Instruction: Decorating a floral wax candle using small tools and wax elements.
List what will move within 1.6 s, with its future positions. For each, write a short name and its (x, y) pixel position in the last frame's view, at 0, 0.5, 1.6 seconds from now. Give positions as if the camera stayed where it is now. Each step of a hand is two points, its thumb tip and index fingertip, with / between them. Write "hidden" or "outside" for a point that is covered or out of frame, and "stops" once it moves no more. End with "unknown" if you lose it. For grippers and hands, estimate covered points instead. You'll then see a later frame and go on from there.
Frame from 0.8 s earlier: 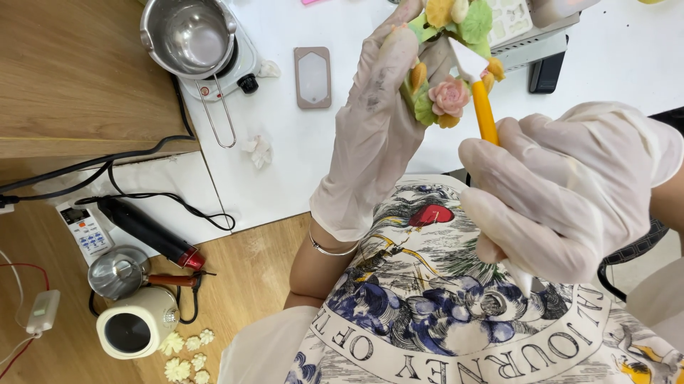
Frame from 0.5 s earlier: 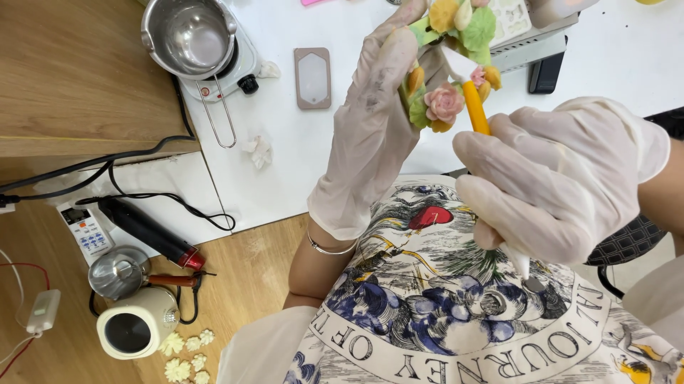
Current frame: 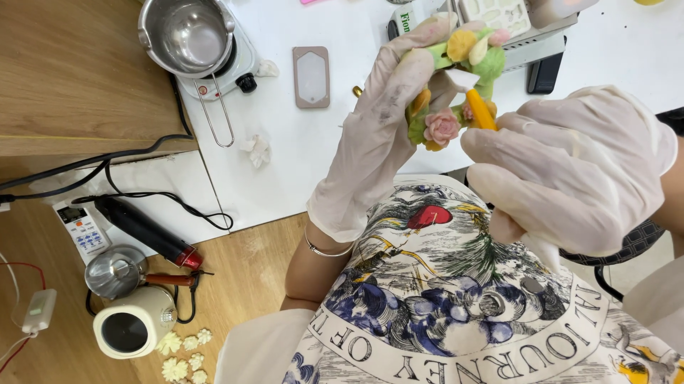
floral wax wreath candle: (453, 85) (450, 104) (425, 93)
yellow-handled sculpting tool with white tips: (492, 133) (496, 144) (461, 70)
left hand: (412, 67)/(433, 54) (414, 83)/(445, 65) (392, 68)/(414, 49)
right hand: (475, 219)/(488, 158) (508, 208)/(500, 174) (417, 86)/(434, 18)

